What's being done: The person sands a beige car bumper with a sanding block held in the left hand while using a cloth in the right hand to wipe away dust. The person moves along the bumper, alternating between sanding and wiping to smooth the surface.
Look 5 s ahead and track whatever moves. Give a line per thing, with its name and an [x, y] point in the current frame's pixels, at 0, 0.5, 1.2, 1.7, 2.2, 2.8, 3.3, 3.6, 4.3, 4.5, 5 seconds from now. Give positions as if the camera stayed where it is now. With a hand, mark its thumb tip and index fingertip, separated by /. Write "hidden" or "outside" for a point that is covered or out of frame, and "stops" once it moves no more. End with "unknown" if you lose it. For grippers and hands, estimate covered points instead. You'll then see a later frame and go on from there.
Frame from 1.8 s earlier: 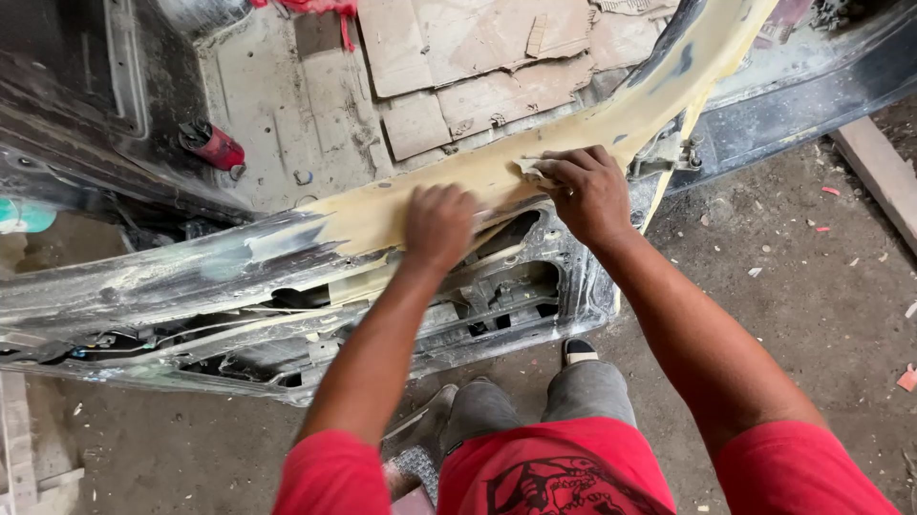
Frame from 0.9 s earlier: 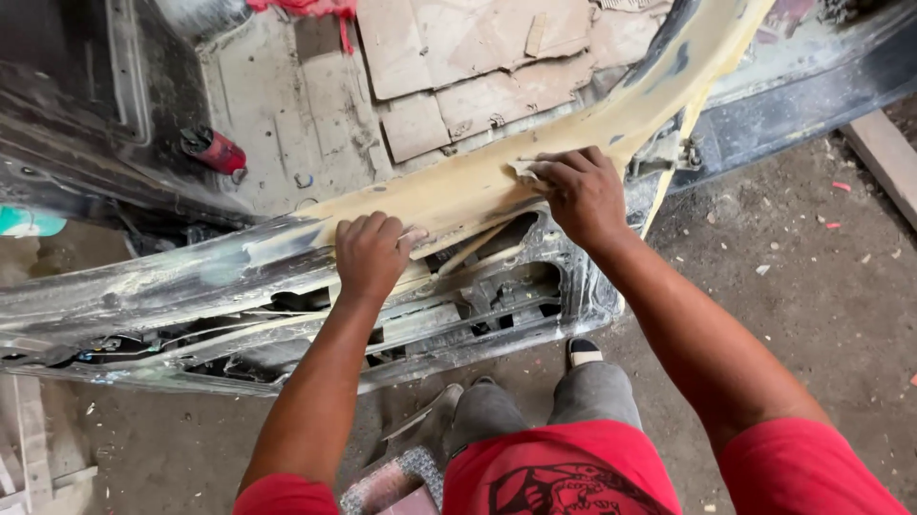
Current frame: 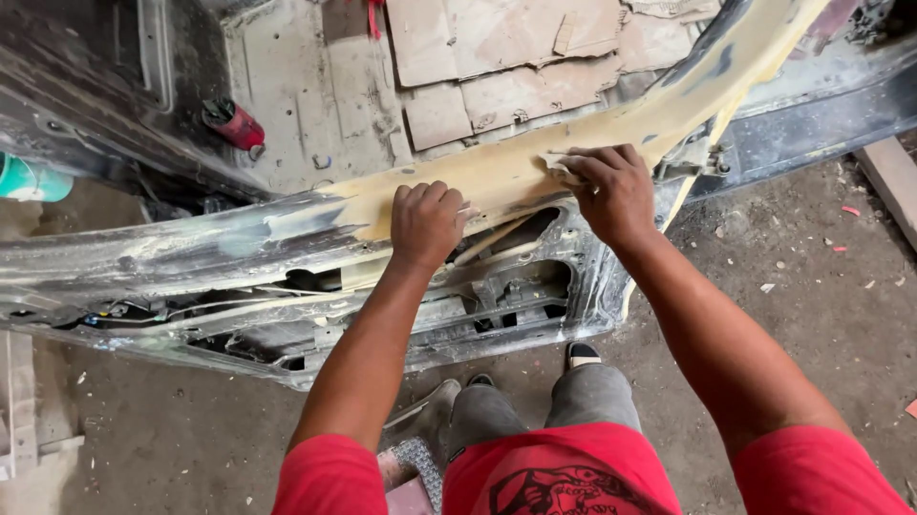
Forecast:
folded sandpaper with printed backing: [463, 210] [441, 221] [450, 210] [492, 204] [544, 190] [311, 240] [301, 232] [306, 242] [314, 253] [338, 232] [349, 235]
crumpled beige wiping cloth: [565, 169] [566, 168] [562, 169] [561, 172] [596, 158] [445, 200] [528, 188] [505, 178] [620, 180] [427, 244] [610, 150]
left hand: [472, 214]/[455, 210] [435, 218]/[428, 222] [475, 205]/[445, 203] [504, 204]/[480, 199] [551, 177]/[528, 170] [319, 224]/[306, 225] [306, 218]/[300, 219] [312, 226]/[304, 224] [323, 245]/[315, 239] [347, 230]/[335, 224] [359, 234]/[348, 224]
right hand: [565, 177]/[567, 163] [568, 177]/[568, 165] [568, 179]/[567, 164] [573, 180]/[567, 168] [604, 171]/[603, 151] [472, 207]/[437, 189] [542, 192]/[523, 177] [488, 200]/[509, 166] [608, 176]/[624, 178] [431, 239]/[441, 244] [612, 164]/[618, 153]

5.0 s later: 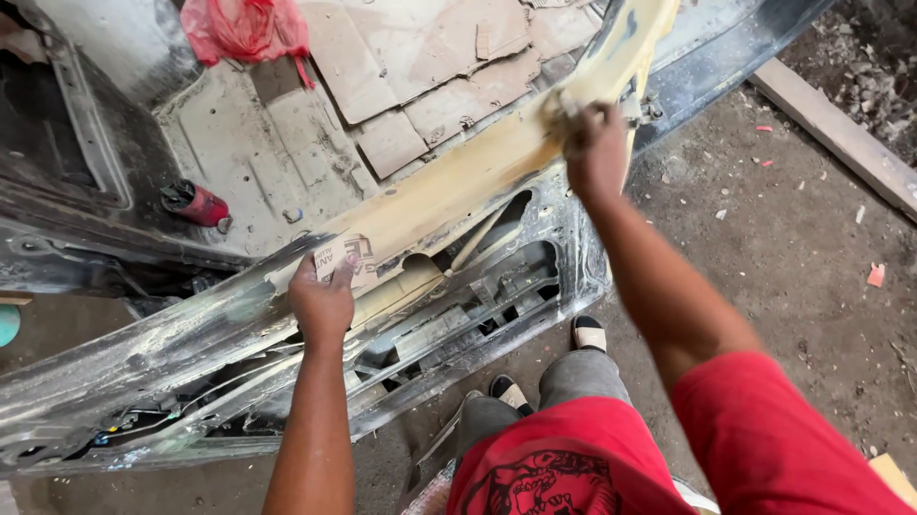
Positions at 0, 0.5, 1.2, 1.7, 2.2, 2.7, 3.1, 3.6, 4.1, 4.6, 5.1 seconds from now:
folded sandpaper with printed backing: [341, 262] [299, 284] [263, 318] [296, 295] [316, 285] [438, 226] [444, 216] [412, 238] [440, 216] [408, 246] [424, 232]
crumpled beige wiping cloth: [565, 114] [478, 163] [279, 273] [599, 91] [377, 260] [527, 160] [512, 157] [514, 148] [511, 161] stops
left hand: [351, 258]/[337, 252] [303, 276]/[292, 268] [265, 312]/[256, 307] [301, 290]/[290, 282] [325, 287]/[316, 278] [427, 230]/[427, 227] [440, 219]/[430, 215] [412, 232]/[399, 239] [437, 214]/[426, 220] [414, 240]/[397, 252] [424, 230]/[410, 236]
right hand: [570, 127]/[572, 116] [508, 150]/[489, 147] [316, 284]/[290, 270] [602, 96]/[604, 98] [387, 259]/[379, 265] [532, 166]/[531, 150] [521, 164]/[515, 150] stops

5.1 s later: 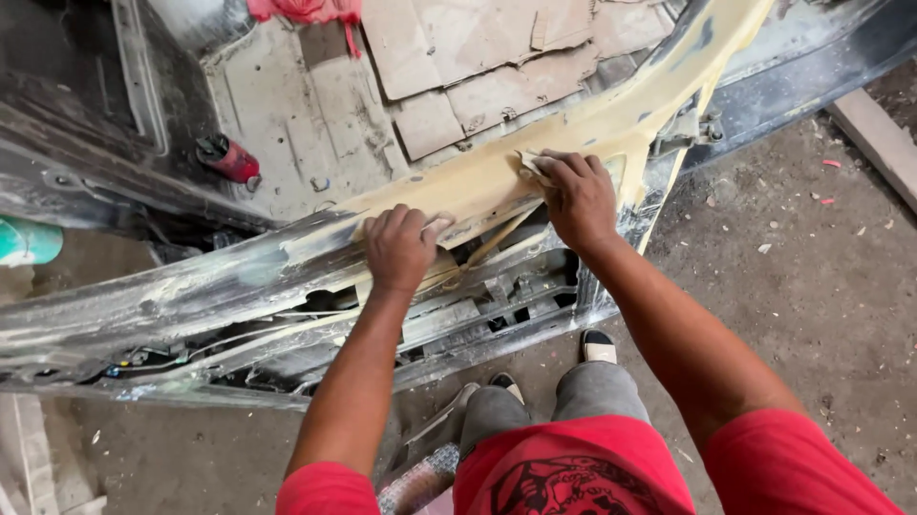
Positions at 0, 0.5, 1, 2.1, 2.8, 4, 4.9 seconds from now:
folded sandpaper with printed backing: [436, 225] [426, 226] [432, 219] [411, 235] [406, 235] [452, 222] [443, 221]
left hand: [436, 223]/[420, 227] [434, 220]/[411, 230] [441, 217]/[420, 224] [417, 233]/[398, 240] [416, 230]/[397, 238] [457, 214]/[437, 226] [453, 212]/[430, 227]

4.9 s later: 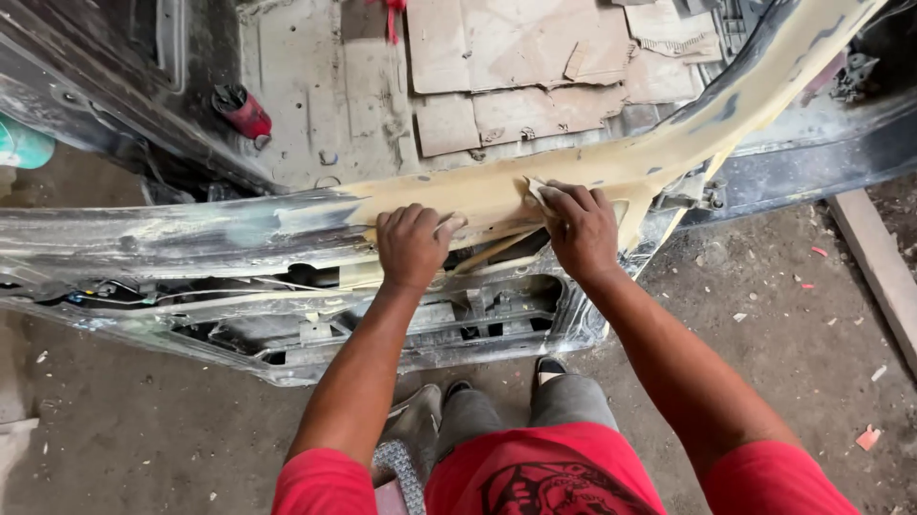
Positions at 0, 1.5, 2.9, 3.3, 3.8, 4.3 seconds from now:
folded sandpaper with printed backing: [450, 226] [451, 220] [440, 223] [448, 219] [447, 222] [485, 215]
left hand: [461, 219]/[437, 229] [454, 220]/[440, 222] [451, 222]/[425, 231] [455, 219]/[432, 222] [456, 220]/[432, 226] [482, 211]/[470, 214]

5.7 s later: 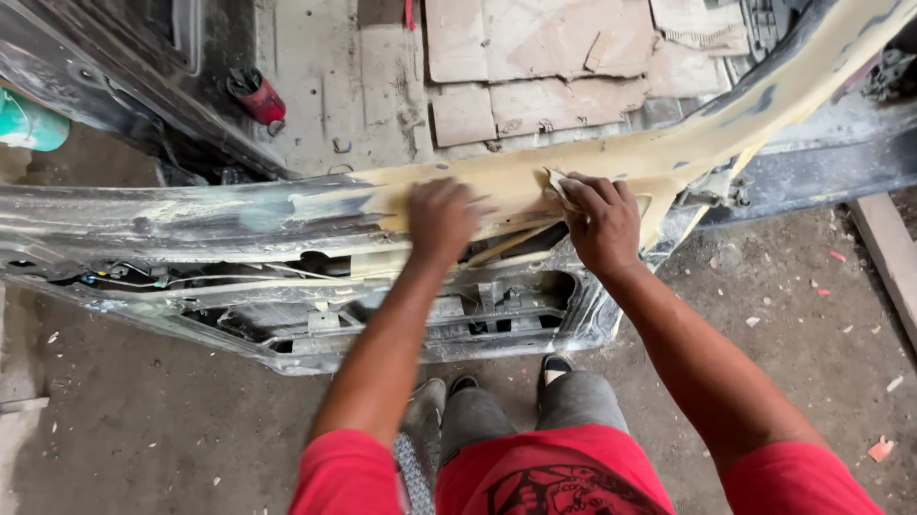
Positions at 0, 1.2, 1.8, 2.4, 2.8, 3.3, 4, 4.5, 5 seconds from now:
folded sandpaper with printed backing: [479, 209] [427, 221] [432, 219] [437, 220] [418, 226] [495, 210] [455, 214] [499, 206] [523, 199]
left hand: [487, 201]/[466, 205] [440, 227]/[419, 223] [440, 225]/[417, 221] [437, 221]/[419, 218] [440, 220]/[414, 217] [505, 216]/[476, 208] [458, 218]/[444, 212] [511, 207]/[493, 203] [521, 199]/[505, 195]

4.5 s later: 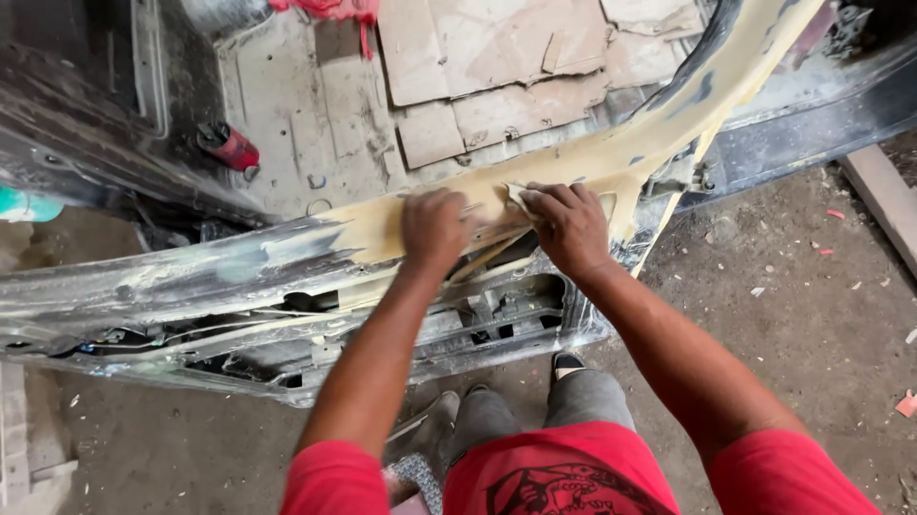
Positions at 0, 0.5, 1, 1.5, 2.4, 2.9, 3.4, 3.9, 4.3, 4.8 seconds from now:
folded sandpaper with printed backing: [473, 216] [496, 206] [447, 222] [379, 244] [283, 272] [262, 276] [332, 263] [426, 258] [514, 250] [504, 249]
crumpled beige wiping cloth: [521, 199] [522, 202] [527, 196] [551, 181] [569, 190] [309, 260] [648, 185] [494, 266] [543, 274] [542, 285]
left hand: [485, 215]/[466, 214] [494, 207]/[478, 204] [464, 223]/[436, 214] [406, 244]/[380, 230] [290, 258]/[281, 255] [261, 269]/[256, 266] [335, 262]/[324, 254] [427, 251]/[421, 246] [484, 260]/[467, 246] [488, 269]/[496, 246]
right hand: [529, 208]/[527, 193] [531, 211]/[527, 197] [531, 213]/[527, 197] [553, 200]/[550, 180] [571, 202]/[573, 186] [325, 276]/[312, 277] [640, 202]/[643, 197] [508, 263]/[503, 247] [532, 261]/[523, 257] [519, 269]/[511, 269]

